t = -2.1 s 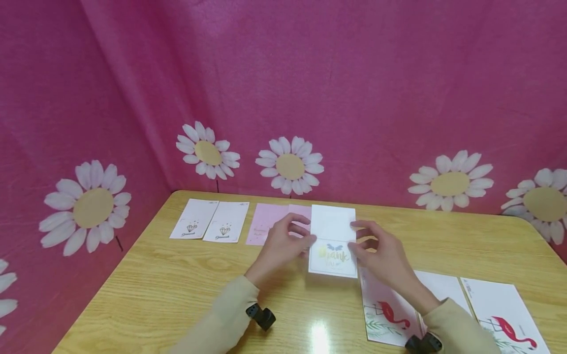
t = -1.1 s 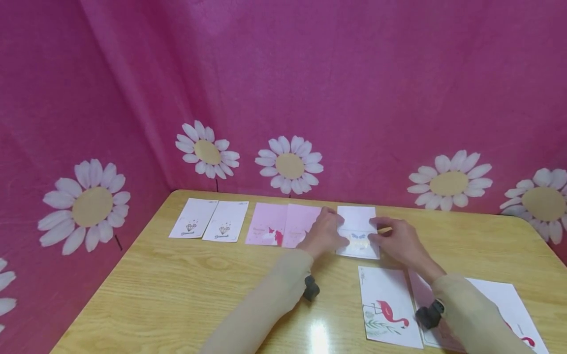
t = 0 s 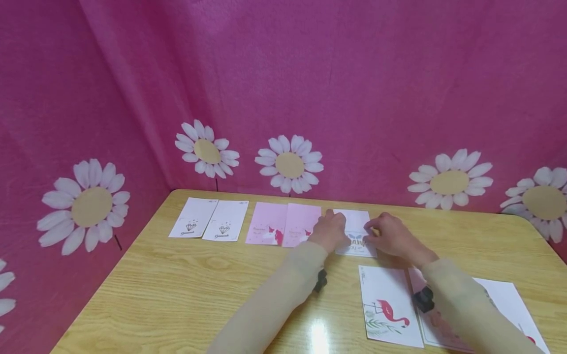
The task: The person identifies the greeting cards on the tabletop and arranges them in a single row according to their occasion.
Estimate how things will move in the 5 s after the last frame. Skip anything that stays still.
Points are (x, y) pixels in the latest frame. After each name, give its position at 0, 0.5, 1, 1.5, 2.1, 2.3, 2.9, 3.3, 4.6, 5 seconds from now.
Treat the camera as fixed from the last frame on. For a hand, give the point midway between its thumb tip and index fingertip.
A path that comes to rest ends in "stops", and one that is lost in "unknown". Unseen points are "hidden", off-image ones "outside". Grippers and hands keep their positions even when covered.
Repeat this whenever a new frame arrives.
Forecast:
white thank-you card: (427, 305) (427, 305) (427, 305) (447, 312) (449, 310) (447, 309) (449, 308) (454, 309) (429, 250) (414, 236)
left hand: (345, 235) (358, 230) (414, 268) (418, 291) (415, 290) (414, 291) (424, 281) (433, 276) (400, 228) (381, 221)
right hand: (364, 231) (390, 235) (433, 273) (440, 289) (440, 290) (441, 290) (441, 290) (442, 290) (440, 243) (428, 230)

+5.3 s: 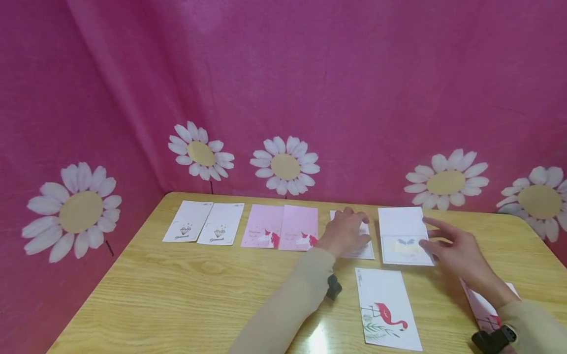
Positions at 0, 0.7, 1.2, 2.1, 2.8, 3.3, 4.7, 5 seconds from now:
white thank-you card: (405, 236) (392, 236) (390, 238) stops
left hand: (368, 228) (368, 237) (369, 238) (370, 237) (369, 236) (367, 237) (364, 287) (363, 283)
right hand: (418, 226) (403, 227) (402, 230) (399, 236) (396, 236) (395, 235) (389, 289) (390, 289)

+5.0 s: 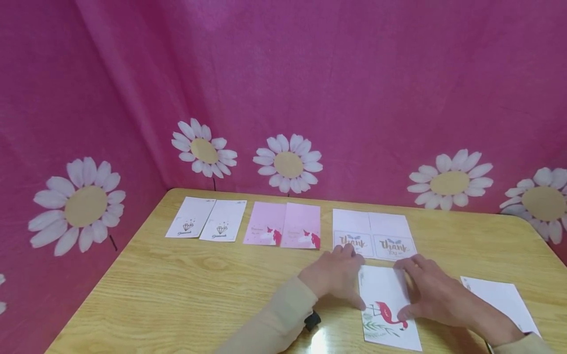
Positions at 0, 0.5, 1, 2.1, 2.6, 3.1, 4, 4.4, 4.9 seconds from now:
white flamingo card: (388, 306) (390, 304) (393, 306) (419, 258) (433, 244) (449, 240) (447, 239) (446, 243) (447, 244)
left hand: (365, 282) (374, 279) (385, 277) (394, 238) (406, 229) (435, 256) (433, 259) (434, 259) (442, 259)
right hand: (392, 287) (394, 287) (394, 287) (429, 254) (447, 246) (467, 240) (463, 240) (460, 246) (477, 256)

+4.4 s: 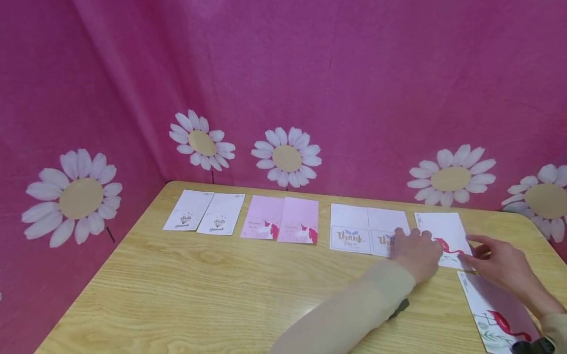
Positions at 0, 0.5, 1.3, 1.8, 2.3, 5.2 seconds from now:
white flamingo card: (498, 314) (498, 314) (495, 319) (489, 315) (488, 290) (487, 248)
left hand: (432, 256) (440, 256) (438, 289) (461, 286) (458, 261) unknown
right hand: (459, 243) (476, 254) (479, 289) (482, 284) (495, 258) (490, 251)

